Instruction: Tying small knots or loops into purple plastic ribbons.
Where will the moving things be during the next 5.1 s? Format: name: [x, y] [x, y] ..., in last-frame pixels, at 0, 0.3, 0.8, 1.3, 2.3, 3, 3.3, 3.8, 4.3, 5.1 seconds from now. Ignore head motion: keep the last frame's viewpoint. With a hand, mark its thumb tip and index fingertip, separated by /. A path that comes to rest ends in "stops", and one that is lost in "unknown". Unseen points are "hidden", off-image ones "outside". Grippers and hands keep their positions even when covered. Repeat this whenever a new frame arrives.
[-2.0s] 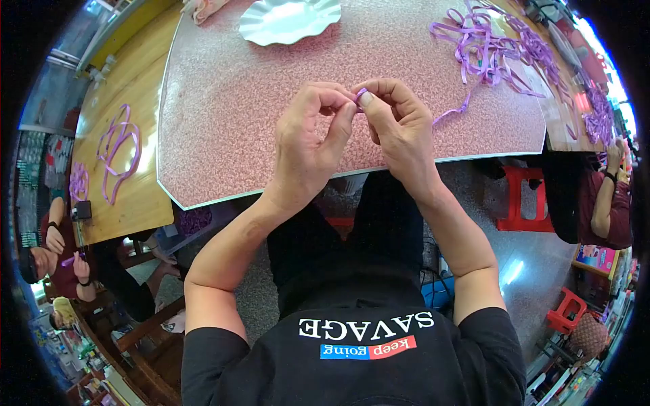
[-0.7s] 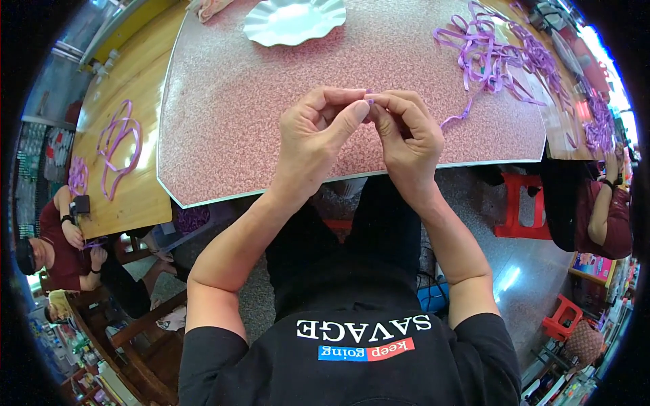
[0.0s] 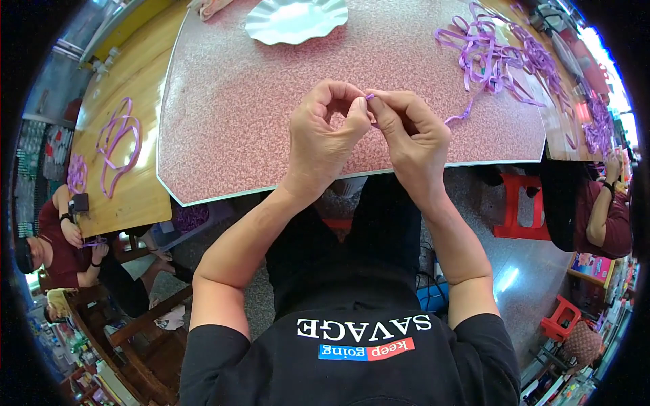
purple plastic ribbon: [370, 97] [372, 107] [370, 122] [367, 120] [361, 108] [362, 109] [358, 112] [362, 112] [410, 171] [411, 156]
left hand: [362, 102]/[360, 100] [364, 106]/[359, 100] [359, 111]/[362, 104] [348, 107]/[342, 101] [353, 108]/[351, 102] [353, 113]/[349, 89] [363, 122]/[363, 93] [353, 119]/[353, 105] [341, 95]/[342, 84] [369, 63]/[353, 93]
right hand: [376, 107]/[374, 94] [376, 105]/[374, 103] [376, 101]/[369, 107] [370, 99]/[362, 105] [373, 113]/[365, 109] [374, 106]/[370, 105] [372, 107]/[366, 109] [377, 108]/[371, 115] [361, 103]/[356, 94] [379, 90]/[374, 78]

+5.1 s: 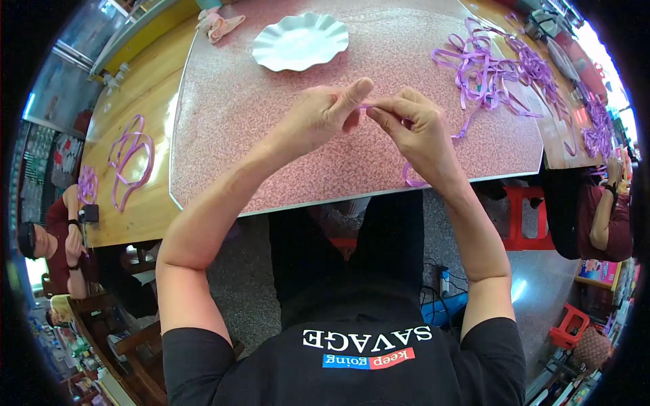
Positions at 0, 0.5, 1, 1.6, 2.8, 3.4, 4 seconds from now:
purple plastic ribbon: [408, 177] [413, 182] [408, 183] [406, 182] [383, 179] [351, 124] [375, 137]
left hand: [367, 90]/[353, 118] [330, 92]/[342, 110] [350, 111]/[355, 122] [349, 144]/[344, 142] [348, 143]/[341, 135] [340, 127]/[347, 123] [343, 133]/[339, 130]
right hand: [377, 115]/[373, 103] [375, 120]/[375, 118] [367, 128]/[366, 120] [371, 125]/[369, 120] [356, 124]/[351, 128] [357, 128]/[356, 120] [355, 130]/[356, 125]

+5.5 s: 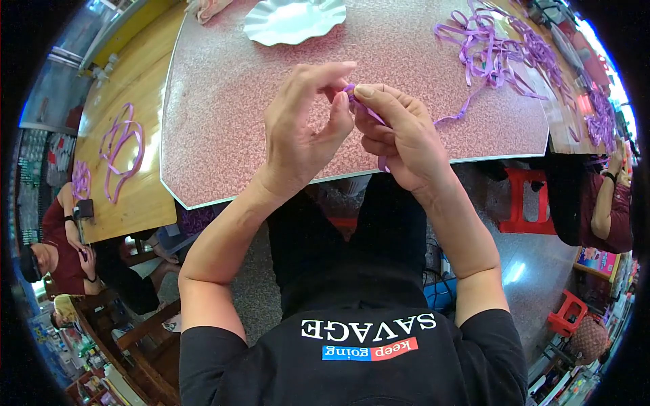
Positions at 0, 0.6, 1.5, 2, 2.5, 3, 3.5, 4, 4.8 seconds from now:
purple plastic ribbon: [372, 114] [397, 161] [406, 166] [405, 166] [412, 170] [409, 172] [404, 174] [394, 126] [397, 89]
left hand: [343, 95]/[345, 81] [340, 96]/[333, 88] [352, 107]/[347, 104] [353, 108]/[350, 108] [350, 109]/[353, 99] [337, 120]/[337, 103] [331, 120]/[330, 113] [332, 124]/[332, 114] [314, 103]/[318, 96]
right hand: [366, 87]/[357, 103] [358, 97]/[350, 96] [362, 112]/[363, 107] [366, 111]/[362, 106] [373, 114]/[370, 113] [370, 117]/[367, 120] [358, 121]/[358, 122] [359, 120]/[360, 123] [541, 82]/[529, 72]

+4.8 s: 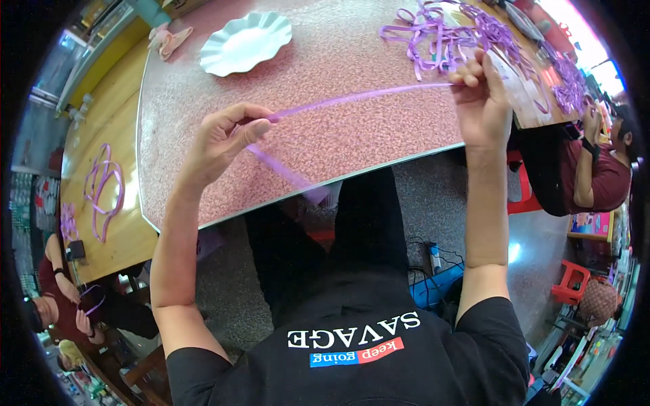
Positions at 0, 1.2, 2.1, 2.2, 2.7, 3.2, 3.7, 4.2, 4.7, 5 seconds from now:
purple plastic ribbon: [340, 99] [310, 132] [329, 162] [329, 163] [327, 169] [316, 173] [279, 122] [321, 117] [328, 163] [326, 167]
left hand: [266, 127]/[271, 119] [275, 145]/[276, 149] [273, 120]/[287, 135] [271, 125]/[284, 134] [283, 138]/[278, 132] [280, 135]/[277, 131] [271, 124]/[278, 120] [280, 122]/[277, 119] [280, 119]/[272, 108] [274, 124]/[278, 114]
right hand: [488, 60]/[474, 53] [305, 137]/[296, 111] [300, 130]/[295, 118] [303, 124]/[295, 115] [296, 119]/[296, 125] [295, 118]/[290, 122] [296, 128]/[287, 119] [293, 117]/[294, 114] [293, 112]/[289, 116] [293, 109]/[288, 117]

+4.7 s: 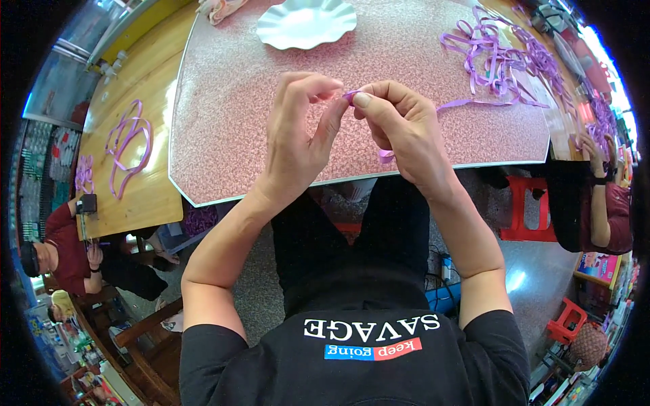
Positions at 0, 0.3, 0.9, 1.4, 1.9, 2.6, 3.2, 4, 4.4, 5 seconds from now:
left hand: [344, 102]/[339, 89] [335, 105]/[346, 96] [340, 109]/[337, 98] [343, 106]/[336, 98] [341, 109]/[341, 95] [343, 112]/[340, 105] [347, 114]/[342, 107] stops
right hand: [360, 98]/[353, 101] [361, 95]/[353, 102] [362, 90]/[356, 107] [363, 94]/[352, 107] [356, 113]/[352, 103] [359, 115]/[358, 107] [356, 111]/[354, 111] [361, 114]/[356, 110] stops

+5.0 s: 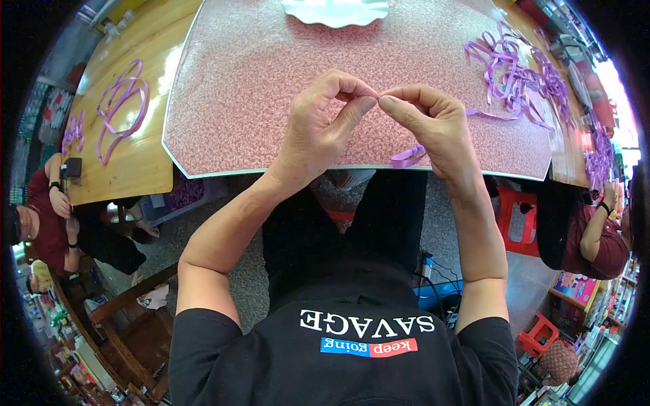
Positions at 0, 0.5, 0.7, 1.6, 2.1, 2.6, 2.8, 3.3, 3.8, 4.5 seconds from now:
purple plastic ribbon: [406, 156] [402, 159] [399, 164] [403, 155] [394, 156] [389, 125] [397, 125] [377, 139] [408, 103] [393, 44]
left hand: [373, 104]/[369, 97] [365, 101]/[365, 97] [370, 102]/[365, 107] [310, 71]/[337, 89] [319, 80]/[324, 83] [358, 111]/[363, 83] [393, 136]/[396, 119] [351, 143]/[346, 139] [204, 94]/[203, 99] [180, 41]/[188, 35]
right hand: [386, 104]/[382, 97] [389, 108]/[384, 104] [378, 108]/[374, 102] [378, 96]/[375, 93] [395, 90]/[385, 79] [409, 136]/[409, 120] [406, 135]/[406, 124] [399, 148]/[402, 134] [507, 144]/[505, 139] [549, 141]/[548, 131]

